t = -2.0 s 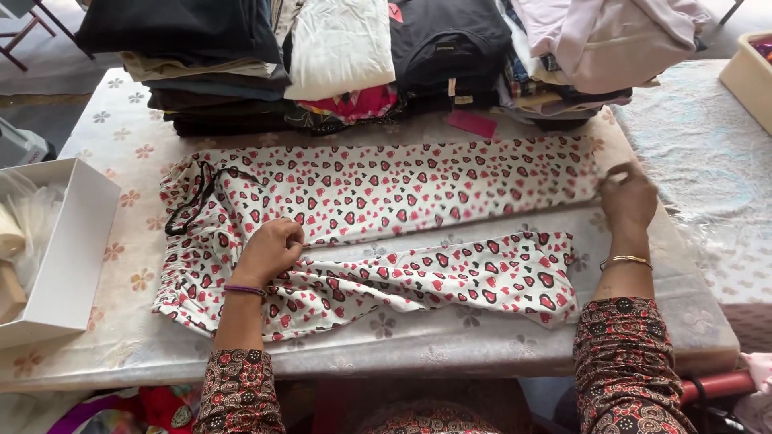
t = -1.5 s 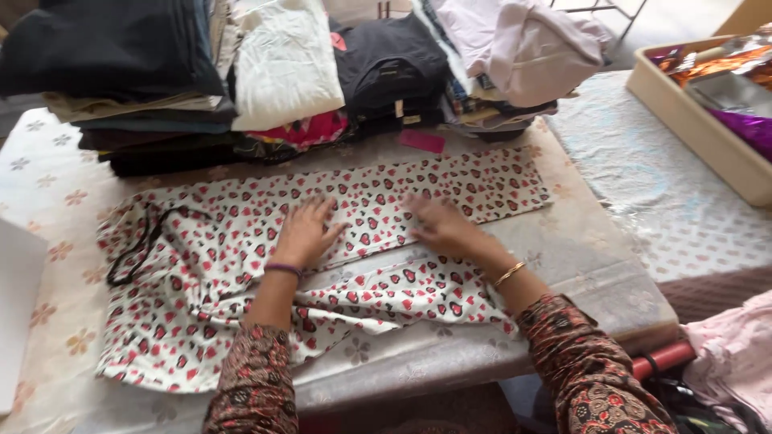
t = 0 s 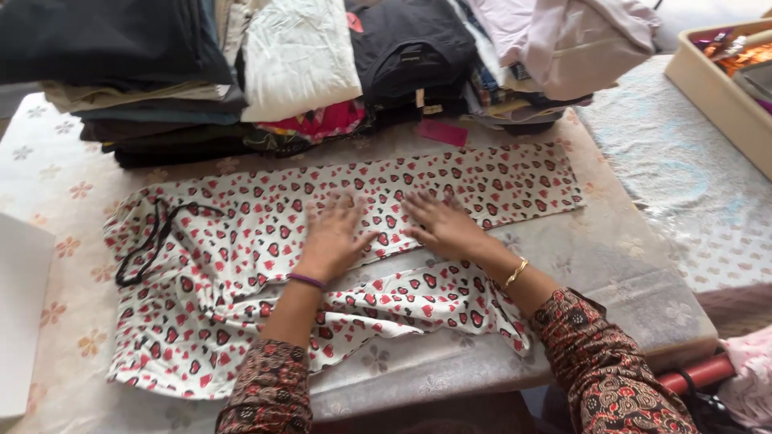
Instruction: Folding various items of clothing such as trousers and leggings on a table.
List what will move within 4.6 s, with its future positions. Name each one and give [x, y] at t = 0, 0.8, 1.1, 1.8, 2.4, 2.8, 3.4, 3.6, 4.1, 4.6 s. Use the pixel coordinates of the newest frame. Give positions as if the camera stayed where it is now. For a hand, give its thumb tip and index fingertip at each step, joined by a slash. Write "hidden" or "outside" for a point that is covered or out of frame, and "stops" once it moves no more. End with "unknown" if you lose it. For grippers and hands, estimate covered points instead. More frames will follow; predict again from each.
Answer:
left hand: [375, 233]/[361, 194] [389, 224]/[376, 186] [298, 202]/[270, 177] [379, 225]/[368, 192] [408, 244]/[401, 205] stops
right hand: [411, 223]/[409, 192] [422, 211]/[420, 185] [500, 170]/[514, 144] [455, 189]/[461, 159] [426, 210]/[427, 176] [480, 172]/[497, 149] [504, 164]/[518, 139] [471, 179]/[481, 157] [485, 173]/[492, 147] [429, 216]/[421, 186]

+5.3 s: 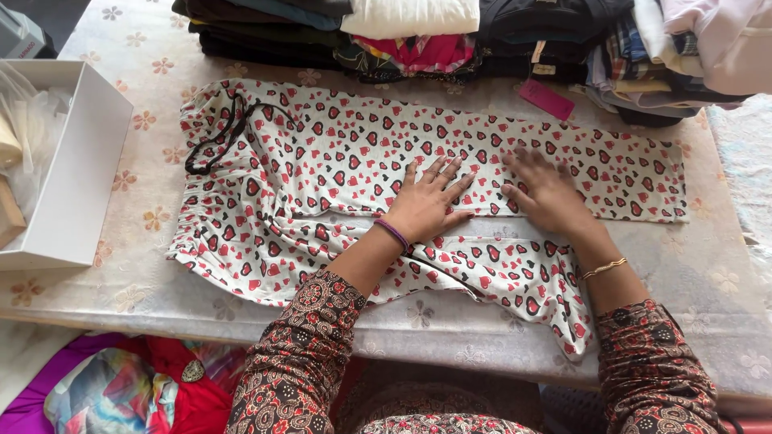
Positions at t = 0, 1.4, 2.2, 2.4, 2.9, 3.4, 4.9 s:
white heart-print pajama trousers: [392, 188] [392, 188] [392, 188] [392, 188] [392, 188] [392, 188] [410, 199]
left hand: [470, 215]/[472, 174] [475, 211]/[475, 170] [476, 212]/[477, 171] [477, 213]/[478, 172] [478, 213]/[477, 173] [471, 217]/[474, 174] [249, 140]/[252, 129]
right hand: [511, 180]/[516, 146] [402, 294]/[393, 259] [409, 294]/[402, 261] [450, 233]/[451, 209] [613, 162]/[643, 143] [534, 181]/[547, 149] [657, 195]/[649, 186]

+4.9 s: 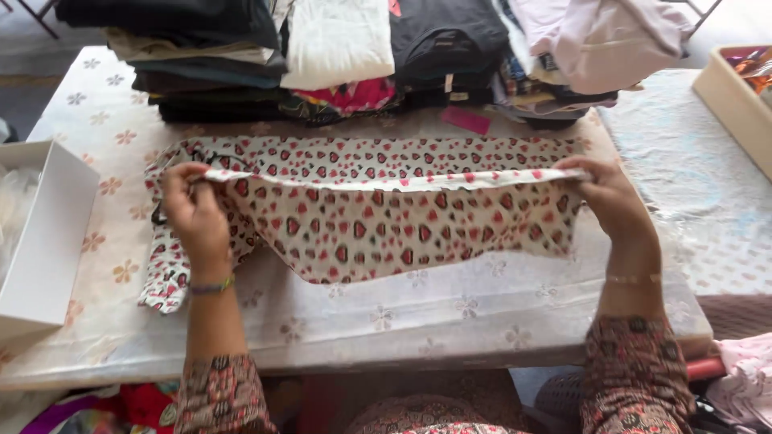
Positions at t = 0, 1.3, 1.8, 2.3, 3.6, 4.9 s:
white heart-print pajama trousers: [362, 217] [373, 184] [371, 174] [371, 178] [369, 178] [423, 234]
left hand: [205, 181]/[206, 170] [378, 192]/[369, 174] [369, 204]/[372, 203] [386, 215]/[392, 211] [414, 199]/[409, 198] [195, 231]/[239, 215]
right hand: [559, 180]/[553, 174] [555, 163]/[576, 141] [555, 168]/[561, 142] [579, 171]/[583, 145] [446, 215]/[435, 181] [647, 125]/[639, 111]

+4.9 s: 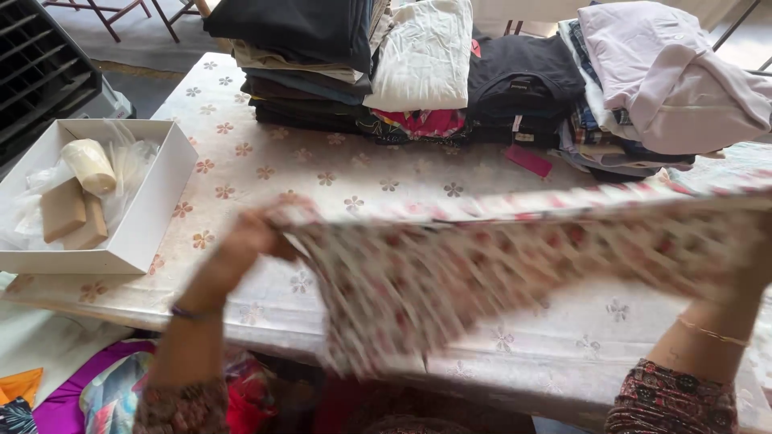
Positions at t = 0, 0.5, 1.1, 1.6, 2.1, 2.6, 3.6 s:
white heart-print pajama trousers: [470, 259] [416, 193] [454, 240] [450, 239] [433, 235] [436, 231] [450, 234]
left hand: [270, 216]/[308, 209] [284, 210]/[296, 187] [312, 171]/[303, 162] [269, 205]/[265, 196] [244, 202]/[226, 210] [254, 170]/[236, 163] [417, 272]/[422, 226]
right hand: [729, 192]/[722, 176] [662, 181]/[652, 167] [687, 249]/[679, 227] [676, 246]/[671, 227] unknown

